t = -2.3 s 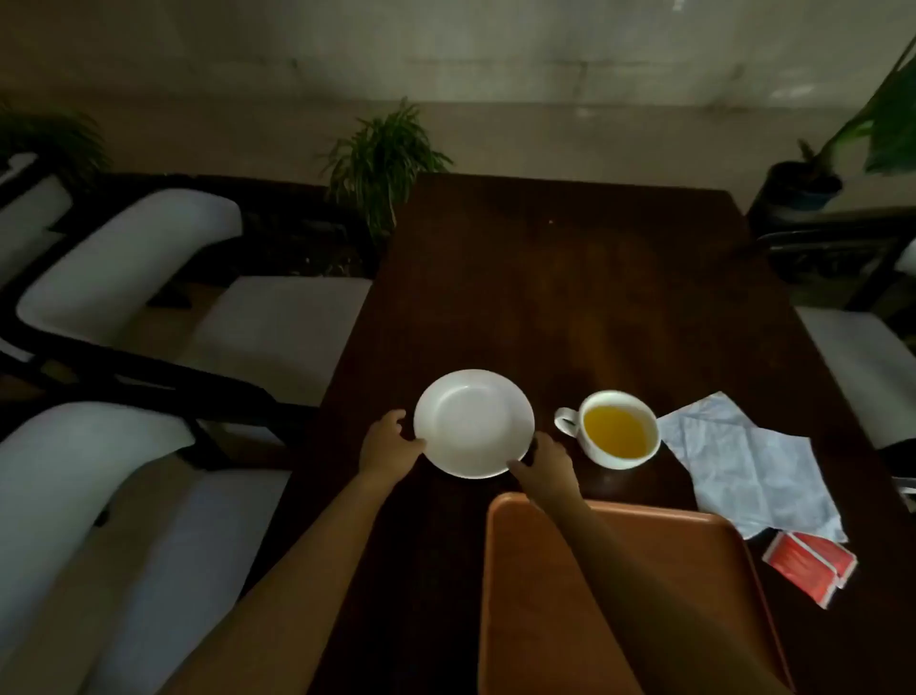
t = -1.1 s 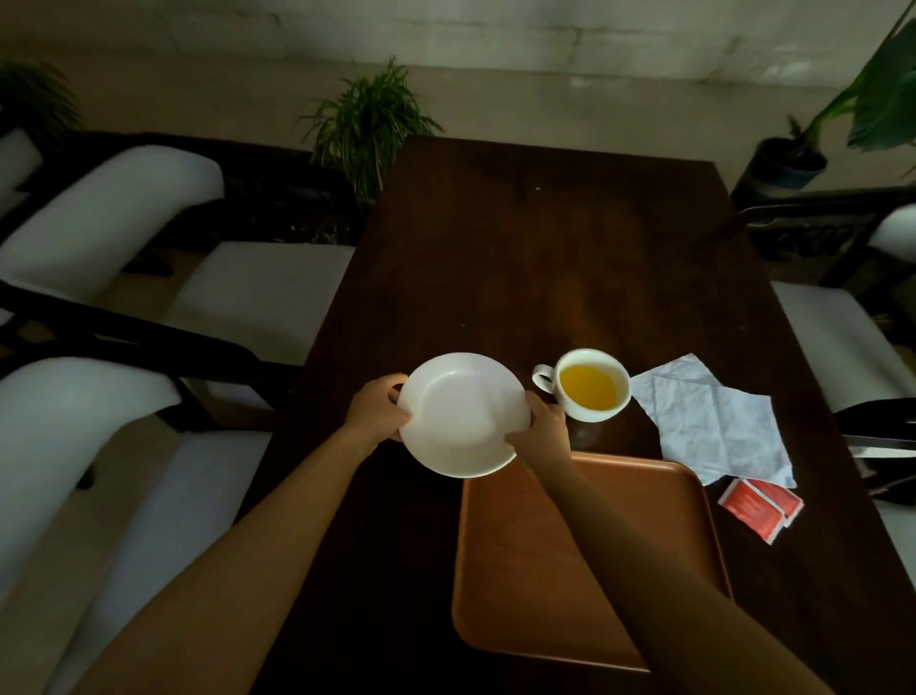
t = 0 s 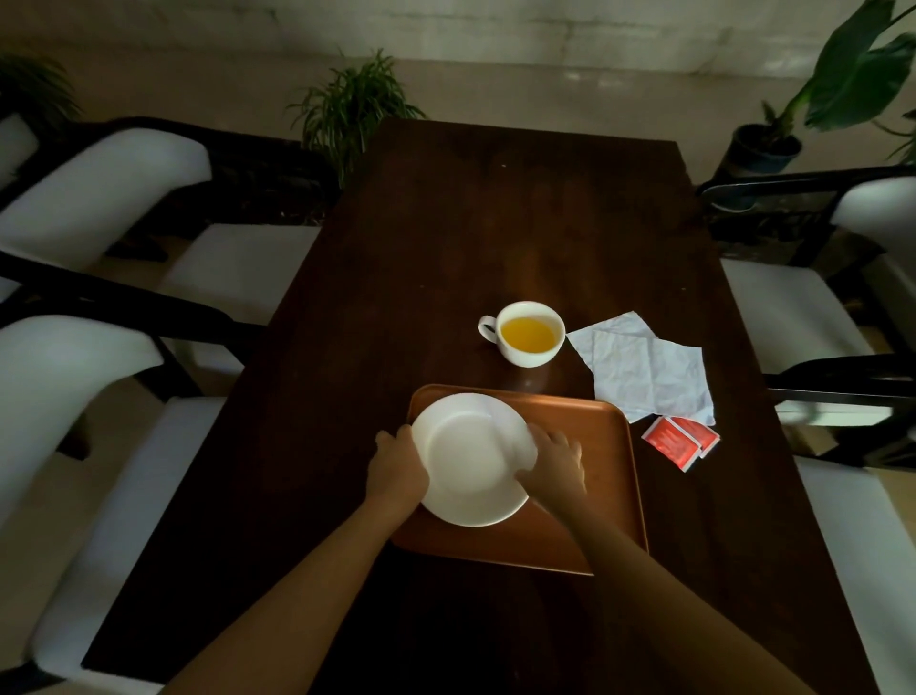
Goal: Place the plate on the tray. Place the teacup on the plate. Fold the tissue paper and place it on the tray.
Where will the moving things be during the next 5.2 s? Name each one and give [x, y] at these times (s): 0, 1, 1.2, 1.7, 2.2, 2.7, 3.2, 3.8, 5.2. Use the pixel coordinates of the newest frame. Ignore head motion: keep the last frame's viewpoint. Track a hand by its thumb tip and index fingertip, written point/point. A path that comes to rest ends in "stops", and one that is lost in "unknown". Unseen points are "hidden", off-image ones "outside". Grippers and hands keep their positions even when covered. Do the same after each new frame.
white plate: [474, 459] [469, 480] stops
white teacup with tea: [530, 334] [530, 334] [530, 334] [530, 333] [522, 333] [482, 393] [473, 435] [472, 437] hidden
left hand: [415, 455]/[404, 432] [463, 310]/[473, 299] [479, 301]/[494, 298] [499, 327]/[527, 308] [482, 340]/[511, 306] [448, 415]/[468, 362] [452, 466]/[446, 407] [445, 462]/[431, 411] [631, 370]/[644, 355]
right hand: [524, 467]/[527, 423] [563, 368]/[572, 352] [554, 362]/[554, 350] [514, 365]/[552, 330] [520, 369]/[548, 321] [494, 440]/[505, 364] [495, 477]/[487, 402] [507, 473]/[495, 395] [704, 395]/[708, 391]

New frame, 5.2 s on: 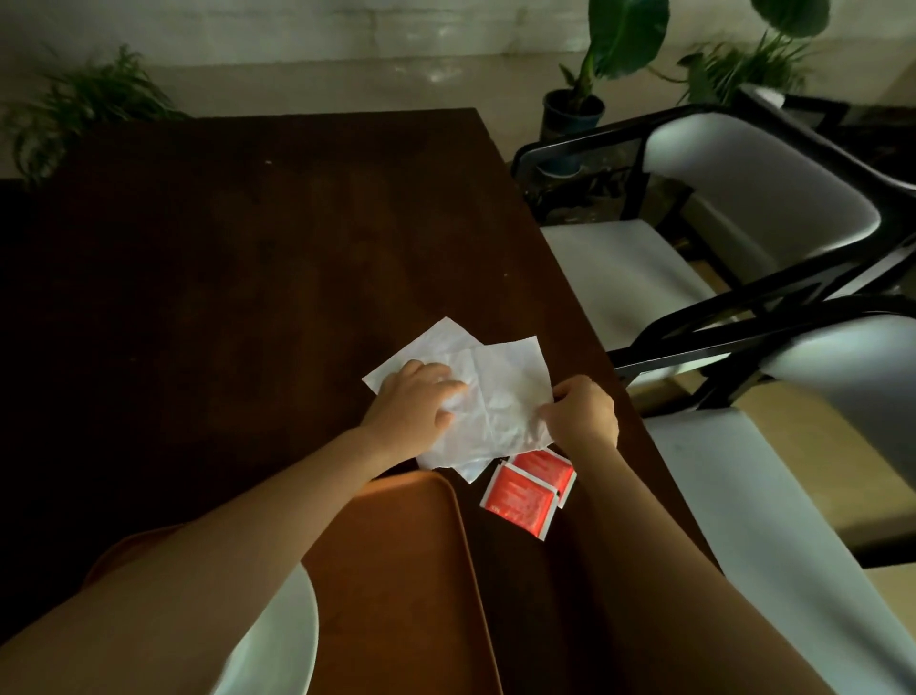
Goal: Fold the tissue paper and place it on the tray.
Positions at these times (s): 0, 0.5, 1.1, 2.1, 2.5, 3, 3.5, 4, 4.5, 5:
white tissue paper: [487, 401] [447, 387] [443, 408] [440, 424] [422, 556] [417, 572] [414, 586] stops
white tissue paper: [426, 348] [426, 348] [426, 348] [426, 348] [426, 348] [426, 348] [426, 348] [448, 390] [447, 385] [451, 374]
left hand: [451, 404]/[466, 377] [444, 341]/[450, 353] [410, 408]/[412, 369] [401, 409]/[387, 369] [372, 551]/[359, 490] [386, 531]/[377, 486] [447, 397]/[436, 379] [426, 391]/[424, 378] [483, 434]/[469, 412] [439, 378]/[443, 373]
right hand: [549, 409]/[553, 400] [449, 403]/[454, 388] [486, 404]/[493, 393] [468, 416]/[476, 406] [445, 549]/[440, 540] [465, 527]/[458, 515] [519, 386]/[511, 366] [485, 362]/[475, 358] [506, 408]/[497, 394] [490, 375]/[485, 347]

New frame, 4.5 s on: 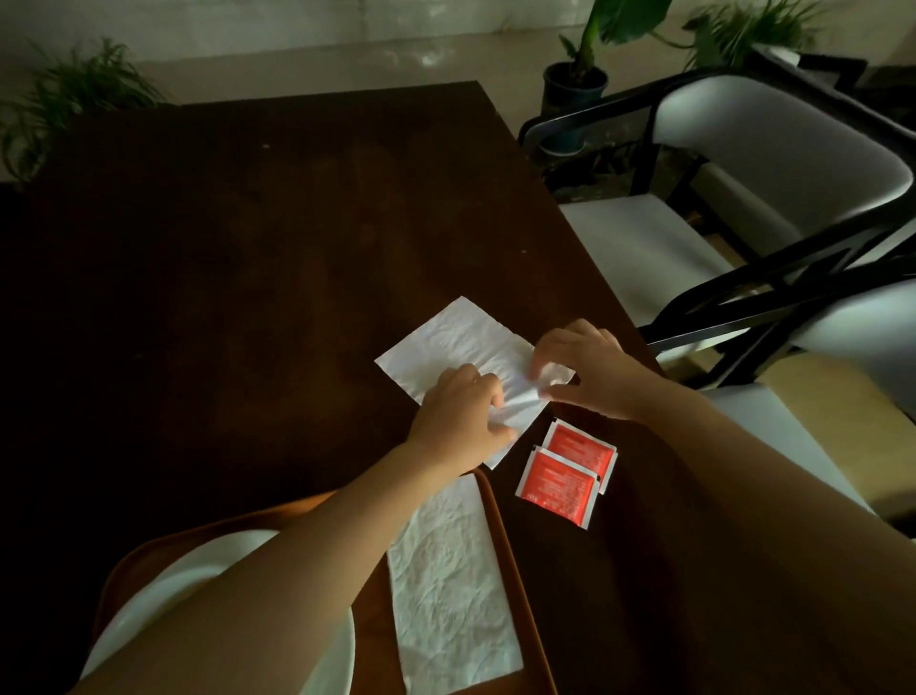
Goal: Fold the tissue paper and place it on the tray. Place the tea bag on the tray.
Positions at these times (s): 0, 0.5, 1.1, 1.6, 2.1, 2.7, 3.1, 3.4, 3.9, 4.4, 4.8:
white tissue paper: [472, 370] [478, 356] [455, 367] [455, 367] [459, 365] [468, 443] [444, 602] [446, 597] [445, 588] stops
red tea bag packet: [558, 487] [558, 487] [558, 487] [558, 487] [558, 487] [558, 487] [558, 487] [558, 487] [558, 487] [558, 487] [579, 497]
left hand: [515, 420]/[499, 398] [467, 362]/[470, 357] [405, 350]/[403, 320] [440, 393]/[453, 353] [446, 395]/[456, 379] [439, 433]/[445, 432] [414, 628]/[381, 566] [412, 651]/[380, 584] [419, 658]/[392, 595] [534, 502]/[508, 455] [577, 491]/[542, 442]
right hand: [536, 392]/[526, 377] [522, 357]/[514, 326] [502, 328]/[508, 296] [490, 387]/[482, 339] [507, 384]/[502, 376] [499, 378]/[495, 379] [465, 497]/[471, 481] [460, 492]/[470, 484] [456, 499]/[462, 463] [590, 443]/[595, 410] [577, 465]/[594, 430]

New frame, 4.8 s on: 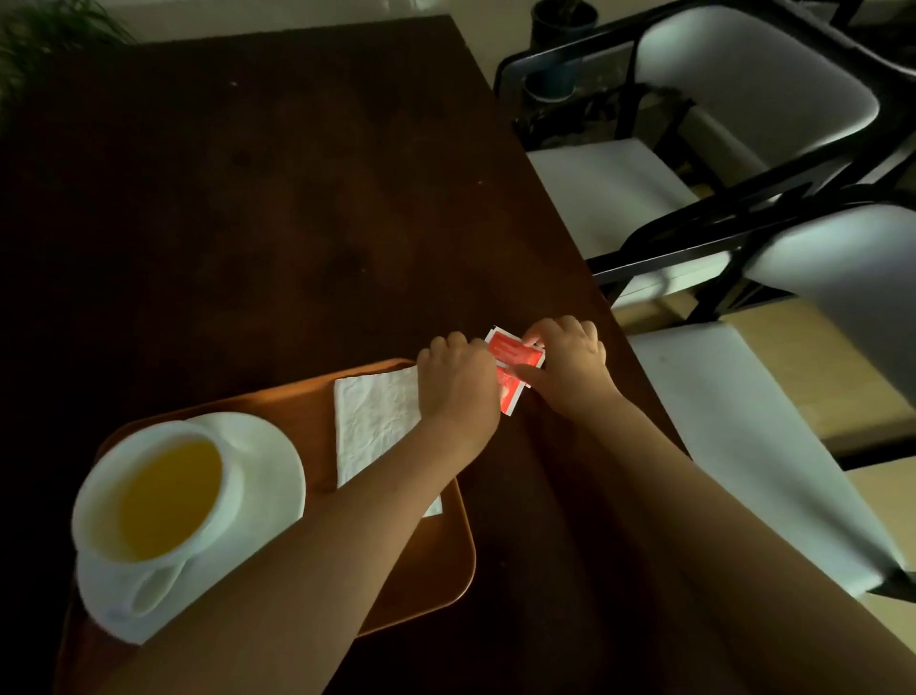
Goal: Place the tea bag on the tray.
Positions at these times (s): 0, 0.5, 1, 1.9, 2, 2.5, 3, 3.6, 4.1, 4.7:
red tea bag packet: [507, 388] [489, 386] [435, 391] [374, 568] [385, 582] [400, 575] hidden hidden hidden hidden
red tea bag packet: [515, 351] [523, 349] [532, 350] [446, 642] [450, 649] [455, 632] [430, 624] [405, 580] [392, 580] [378, 594]
left hand: [504, 383]/[477, 344] [488, 381]/[481, 362] [446, 396]/[447, 372] [351, 572]/[356, 519] [359, 589]/[366, 532] [383, 579]/[387, 527] [406, 621]/[412, 610] [369, 582]/[364, 536] [362, 583]/[342, 527] [234, 674]/[240, 618]
right hand: [509, 364]/[526, 336] [526, 347]/[533, 336] [561, 294]/[528, 333] [409, 536]/[412, 544] [419, 546]/[423, 538] [429, 533]/[439, 525] [470, 549]/[440, 544] [451, 551]/[441, 528] [438, 548]/[441, 519] [407, 543]/[411, 494]

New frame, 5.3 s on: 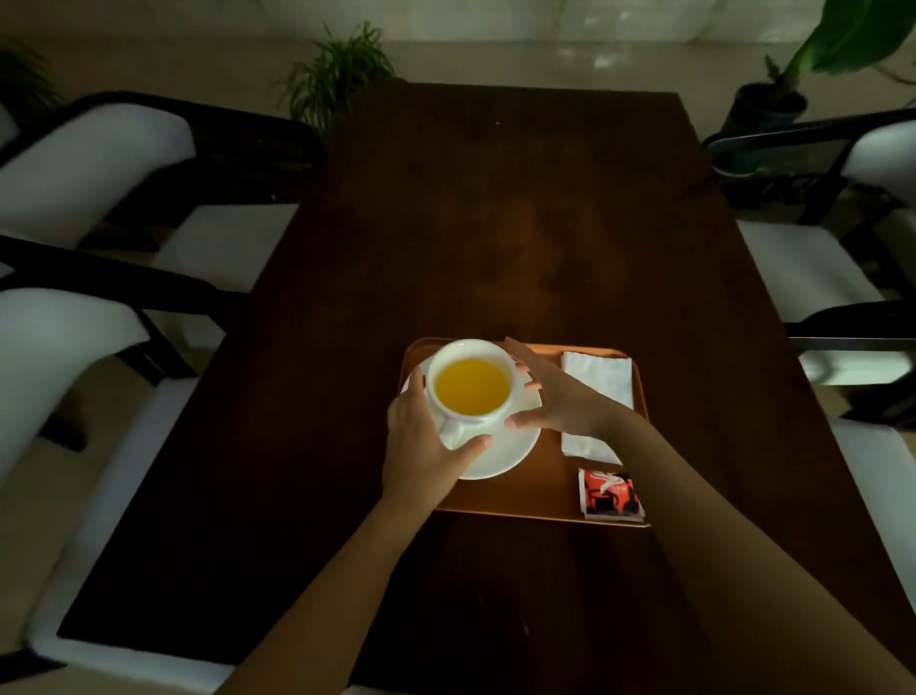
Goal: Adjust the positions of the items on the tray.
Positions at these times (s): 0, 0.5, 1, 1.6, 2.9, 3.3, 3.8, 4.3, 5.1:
white teacup with tea: [471, 383] [474, 386] [482, 391] [483, 395] [486, 393] [485, 396] [479, 398] [473, 400] [465, 399]
left hand: [490, 437]/[426, 365] [484, 434]/[435, 365] [463, 434]/[450, 361] [454, 430]/[459, 356] [414, 383]/[428, 359] [410, 375]/[424, 355] [419, 413]/[432, 391] [409, 403]/[418, 374] [595, 465]/[604, 423]
right hand: [500, 423]/[503, 343] [493, 424]/[496, 349] [490, 428]/[500, 356] [484, 438]/[514, 366] [534, 420]/[538, 399] [535, 422]/[544, 394] [478, 444]/[508, 370] [489, 446]/[518, 379] [626, 429]/[627, 394]

